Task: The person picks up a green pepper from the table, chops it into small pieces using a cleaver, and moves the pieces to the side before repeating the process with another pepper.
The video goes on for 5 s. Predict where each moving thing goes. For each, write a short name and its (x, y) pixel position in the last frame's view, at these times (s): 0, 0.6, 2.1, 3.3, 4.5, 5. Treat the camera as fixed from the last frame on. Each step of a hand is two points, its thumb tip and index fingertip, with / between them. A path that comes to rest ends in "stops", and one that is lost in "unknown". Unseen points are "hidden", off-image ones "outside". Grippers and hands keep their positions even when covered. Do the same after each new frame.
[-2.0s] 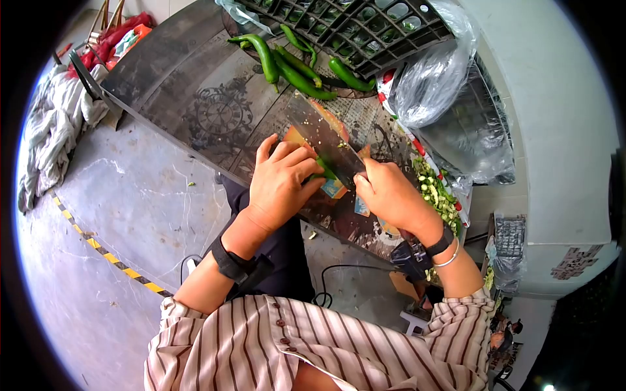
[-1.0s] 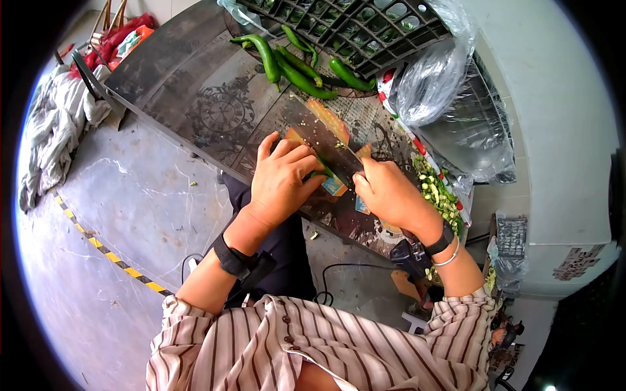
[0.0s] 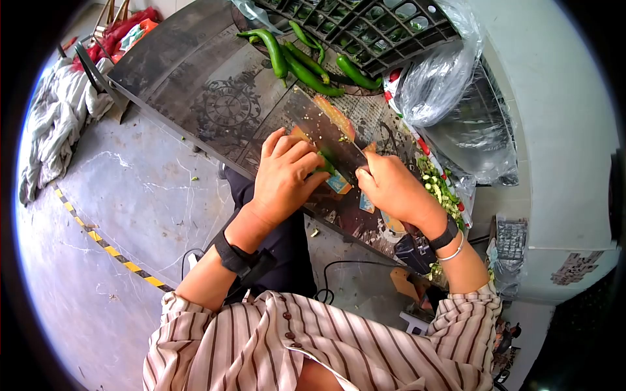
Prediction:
steel cleaver with red handle: (327, 134) (326, 117) (313, 116) (320, 118) (317, 122) (307, 141)
left hand: (325, 173)/(320, 163) (323, 172)/(316, 168) (324, 172)/(316, 167) (323, 172)/(314, 167) (311, 173)/(312, 165) (313, 174)/(312, 169)
right hand: (358, 168)/(367, 168) (354, 154)/(361, 159) (339, 157)/(350, 160) (351, 157)/(359, 161) (351, 162)/(359, 167) (346, 173)/(357, 172)

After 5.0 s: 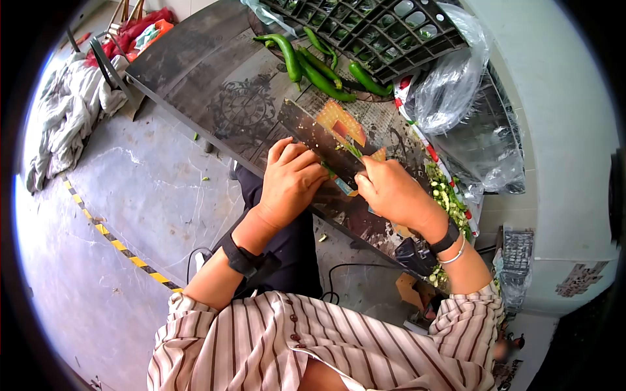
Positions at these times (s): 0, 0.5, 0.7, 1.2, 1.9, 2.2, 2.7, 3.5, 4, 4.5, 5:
steel cleaver with red handle: (320, 143) (323, 120) (322, 133) (320, 138) (349, 126) (334, 131) (310, 138) (310, 142) (397, 159) (387, 207) (356, 193)
green pepper: (329, 169) (329, 167) (326, 163) (331, 174) (328, 158) (322, 162) (350, 151) (351, 152) (344, 159) (350, 159) (361, 160)
left hand: (324, 176)/(324, 171) (322, 170)/(321, 165) (324, 170)/(322, 166) (320, 173)/(321, 167) (321, 178)/(319, 167) (317, 178)/(314, 167) (319, 174)/(318, 168) (317, 175)/(316, 168) (319, 175)/(321, 165) (318, 163)/(321, 135) (341, 164)/(343, 147)
right hand: (356, 175)/(366, 175) (351, 155)/(358, 159) (358, 164)/(367, 169) (351, 167)/(362, 170) (371, 167)/(378, 175) (360, 171)/(369, 176) (339, 168)/(349, 170) (340, 172)/(350, 174) (392, 194)/(391, 198) (382, 233)/(379, 235) (350, 220)/(348, 221)

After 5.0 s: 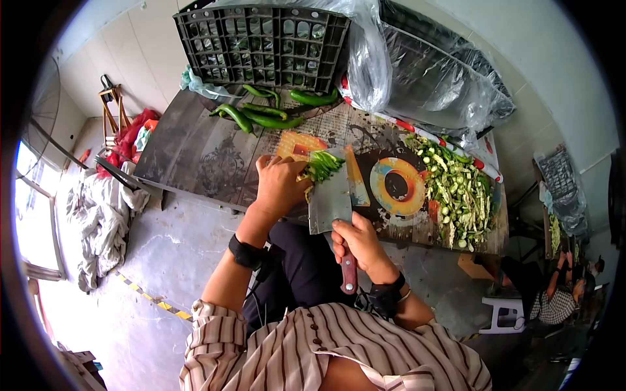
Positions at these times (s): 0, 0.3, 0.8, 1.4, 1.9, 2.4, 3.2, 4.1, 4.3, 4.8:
steel cleaver with red handle: (330, 195) (334, 201) (344, 199) (418, 97) (371, 167) (368, 196) (397, 215) (404, 187) (442, 207) (416, 220)
green pepper: (322, 166) (330, 163) (342, 165) (408, 56) hidden hidden hidden hidden hidden hidden
left hand: (309, 177)/(306, 163) (320, 179)/(315, 163) (328, 181)/(313, 152) (289, 169)/(278, 150) (278, 170)/(278, 154) (305, 175)/(315, 168) (406, 33)/(430, 17) (262, 163)/(264, 154) stops
right hand: (333, 220)/(334, 221) (336, 221)/(337, 223) (347, 219)/(347, 221) (432, 121)/(437, 147) (382, 198)/(383, 205) (374, 226)/(371, 225) (395, 247)/(392, 248) (408, 211)/(406, 214) (439, 233)/(437, 235) (422, 250)/(422, 251)

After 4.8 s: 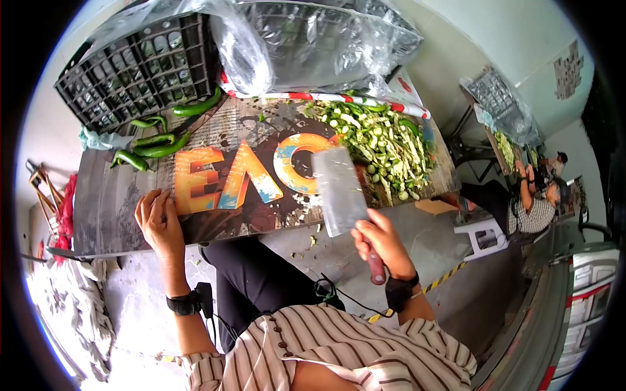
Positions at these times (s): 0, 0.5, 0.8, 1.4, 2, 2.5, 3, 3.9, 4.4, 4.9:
steel cleaver with red handle: (339, 192) (325, 170) (309, 168) (309, 169) (310, 167) (308, 167) (309, 167) (252, 149) (226, 155) (217, 151)
green pepper: (155, 140) (155, 140) (155, 140) (155, 140) (155, 140) (166, 136) (201, 133) (224, 197) stops
left hand: (166, 199)/(164, 191) (165, 203)/(162, 195) (169, 204)/(165, 195) (171, 203)/(164, 191) (145, 147)/(146, 131) (148, 143)/(159, 134) (194, 148)/(184, 135) (226, 205)/(211, 205) stops
right hand: (357, 221)/(358, 222) (339, 201)/(343, 207) (322, 198)/(326, 204) (322, 197)/(325, 203) (322, 198)/(325, 205) (321, 198)/(326, 205) (320, 198)/(326, 204) (275, 190)/(275, 145) (249, 186)/(241, 137) (239, 180)/(230, 138)

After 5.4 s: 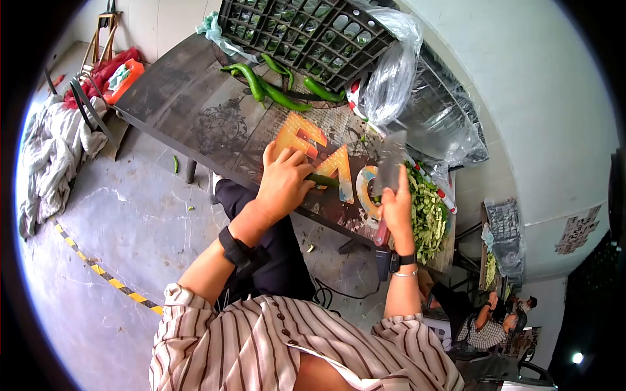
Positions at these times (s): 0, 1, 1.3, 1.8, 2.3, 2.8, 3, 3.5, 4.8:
steel cleaver with red handle: (390, 161) (353, 154) (348, 150) (344, 151) (334, 143) (401, 163) (426, 157) (356, 157) (343, 158)
left hand: (311, 182)/(311, 170) (317, 185)/(318, 175) (318, 186)/(317, 179) (320, 189)/(319, 181) (319, 191)/(321, 180) (315, 182)/(327, 176) (317, 186)/(331, 178) (319, 187)/(324, 180) (321, 185)/(324, 180)
right hand: (386, 188)/(402, 162) (360, 192)/(365, 174) (355, 189)/(361, 173) (353, 188)/(357, 175) (342, 175)/(346, 164) (401, 187)/(400, 184) (408, 195)/(410, 190) (359, 203)/(364, 203) (351, 202)/(358, 198)

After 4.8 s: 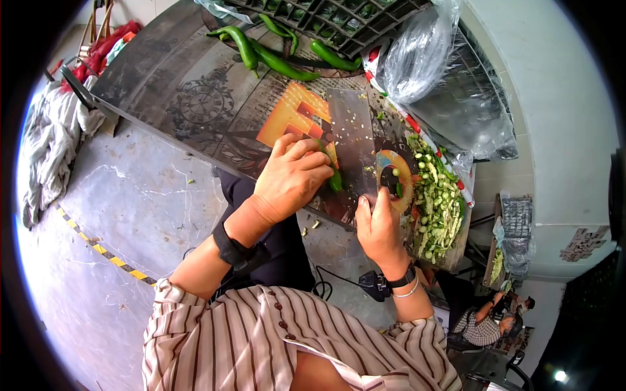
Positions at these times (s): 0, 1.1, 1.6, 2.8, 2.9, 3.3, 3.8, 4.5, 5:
steel cleaver with red handle: (353, 143) (341, 138) (337, 137) (314, 125) (315, 128) (328, 150) (362, 210) (363, 209) (369, 211)
left hand: (324, 175)/(327, 170) (323, 176)/(329, 170) (324, 175)/(328, 170) (316, 175)/(323, 165) (317, 175)/(325, 165) (316, 172)/(323, 164) (320, 169)/(325, 163) (312, 171)/(319, 166) (311, 169)/(331, 149)
right hand: (359, 198)/(368, 194) (360, 210)/(357, 197) (356, 202)/(356, 192) (345, 171)/(353, 162) (345, 169)/(354, 161) (358, 192)/(367, 183) (381, 252)/(390, 244) (380, 250)/(388, 244) (382, 254)/(391, 254)

